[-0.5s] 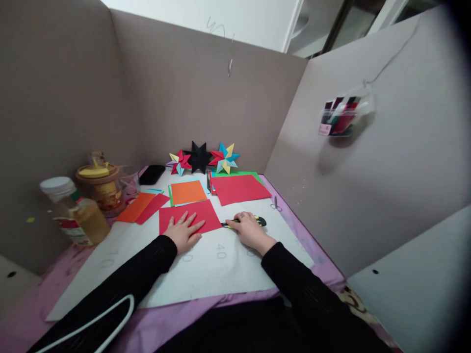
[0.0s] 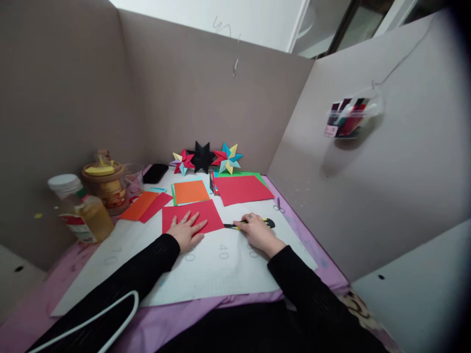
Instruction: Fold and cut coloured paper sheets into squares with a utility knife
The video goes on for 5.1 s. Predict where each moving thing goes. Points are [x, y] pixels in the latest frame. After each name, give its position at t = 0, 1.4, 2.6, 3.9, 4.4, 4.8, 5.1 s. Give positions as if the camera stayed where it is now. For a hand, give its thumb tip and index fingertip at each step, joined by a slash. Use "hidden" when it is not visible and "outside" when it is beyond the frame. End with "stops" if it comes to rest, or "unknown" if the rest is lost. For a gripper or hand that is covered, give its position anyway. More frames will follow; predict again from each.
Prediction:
yellow and black utility knife: [250, 225] [244, 234] [241, 237] [193, 250] [271, 217] stops
red paper sheet: hidden hidden [194, 220] [192, 220] [194, 218] [194, 217] [201, 200]
right hand: [244, 228]/[233, 223] [241, 235]/[230, 229] [232, 240]/[222, 234] [202, 245]/[189, 240] [241, 211]/[239, 198] [213, 210]/[213, 209] [220, 205]/[220, 203]

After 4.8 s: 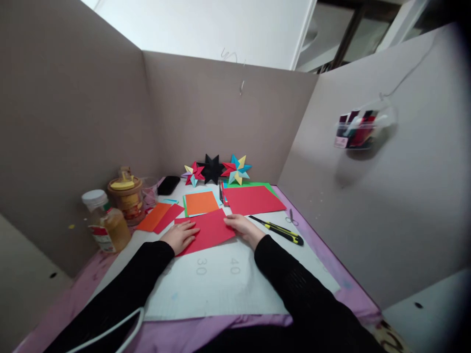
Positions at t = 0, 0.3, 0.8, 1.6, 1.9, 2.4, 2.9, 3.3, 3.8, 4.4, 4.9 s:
red paper sheet: [206, 229] [212, 212] [192, 212] [203, 215] [202, 217] [202, 219] [202, 218] [206, 215] [208, 211] [209, 212] [206, 216]
left hand: [194, 237]/[199, 230] [196, 236]/[194, 240] [191, 222]/[187, 228] [196, 225]/[194, 223] [196, 226]/[193, 225] [194, 226]/[189, 228] [194, 226]/[189, 227] [193, 225]/[188, 225] [195, 226]/[190, 220] [195, 220]/[191, 215] [202, 231]/[202, 215]
right hand: [224, 222]/[224, 221] [231, 217]/[231, 215] [224, 219]/[224, 213] [229, 221]/[226, 217] [229, 220]/[228, 211] [224, 228]/[225, 209] [223, 230]/[222, 210] [228, 221]/[227, 209] [263, 209]/[271, 200] [217, 244]/[215, 226] [223, 224]/[235, 207]

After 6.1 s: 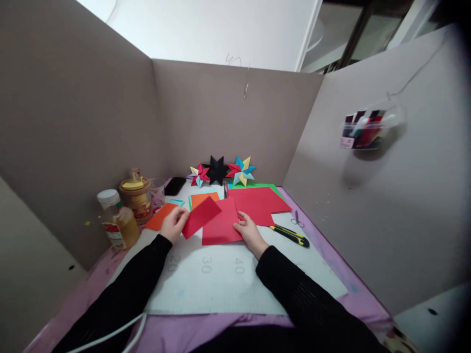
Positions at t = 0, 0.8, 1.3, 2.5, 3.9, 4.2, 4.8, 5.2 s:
red paper sheet: [222, 225] [216, 210] [216, 213] [217, 206] [215, 211] [212, 211] [214, 216] [215, 228]
narrow red paper strip: [201, 217] [218, 227] [216, 233] [217, 226] [217, 240] [215, 237] [216, 230] [216, 230]
left hand: [187, 215]/[187, 216] [205, 228]/[208, 218] [210, 234]/[212, 226] [200, 227]/[199, 229] [208, 230]/[208, 227] [205, 228]/[205, 225] [204, 227]/[204, 223] [204, 226]/[202, 226]
right hand: [234, 224]/[238, 212] [232, 225]/[230, 220] [226, 231]/[223, 221] [234, 223]/[233, 222] [226, 231]/[222, 227] [228, 230]/[225, 227] [231, 227]/[228, 227] [232, 228]/[229, 230]

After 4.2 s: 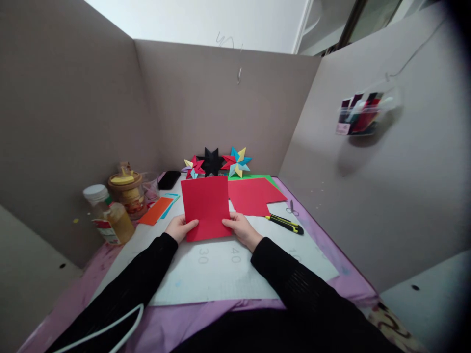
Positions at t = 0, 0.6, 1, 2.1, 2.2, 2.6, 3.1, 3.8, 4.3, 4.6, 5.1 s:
red paper sheet: [207, 204] [209, 208] [210, 220] [212, 207] [213, 207] [212, 202] [211, 210] [212, 206] [213, 225] [215, 203] [210, 196]
narrow red paper strip: [210, 229] [211, 222] [211, 222] [212, 222] [212, 222] [212, 229] [211, 231] [212, 229] [210, 222] [209, 218] [210, 211]
right hand: [223, 222]/[220, 219] [226, 219]/[223, 218] [227, 220]/[224, 221] [225, 217]/[222, 212] [225, 217]/[222, 212] [225, 220]/[224, 218] [222, 223]/[218, 217] [225, 222]/[221, 216] [231, 218]/[227, 218] [229, 219]/[225, 211] [227, 212]/[230, 215]

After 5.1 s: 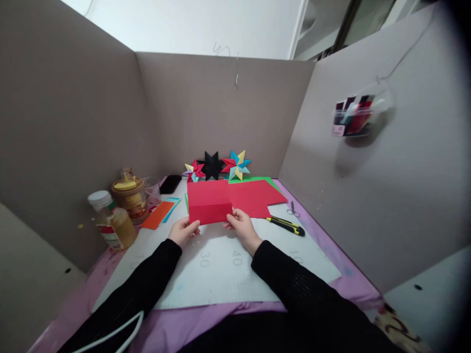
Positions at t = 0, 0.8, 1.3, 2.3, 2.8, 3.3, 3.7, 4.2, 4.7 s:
red paper sheet: [210, 199] [194, 194] [193, 195] [213, 200] [209, 201] [198, 207] [199, 208] stops
narrow red paper strip: [211, 214] [198, 206] [198, 206] [212, 211] [208, 213] [200, 222] stops
left hand: [201, 221]/[198, 227] [196, 216]/[193, 217] [196, 217]/[193, 215] [189, 215]/[187, 213] [188, 215]/[187, 221] [188, 215]/[190, 211] [187, 215]/[192, 210] [188, 215]/[192, 211] [193, 218]/[194, 217]
right hand: [227, 215]/[231, 218] [198, 222]/[202, 221] [197, 216]/[203, 220] [224, 209]/[225, 208] [218, 213]/[219, 209] [216, 216]/[219, 221] [219, 216]/[222, 221] [220, 214]/[223, 220] [218, 216]/[220, 216]

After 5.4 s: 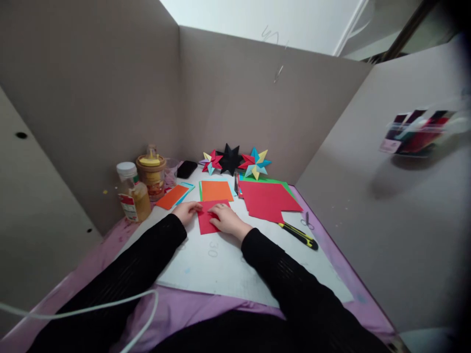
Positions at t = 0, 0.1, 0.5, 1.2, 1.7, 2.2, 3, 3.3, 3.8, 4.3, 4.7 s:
narrow red paper strip: [213, 208] [212, 207] [210, 207] [212, 207] [222, 198] [209, 208] stops
right hand: [211, 219]/[208, 213] [209, 220]/[208, 215] [210, 220]/[209, 217] [215, 206]/[219, 210] [224, 192]/[226, 197] [209, 217]/[210, 216] [206, 219]/[209, 219] stops

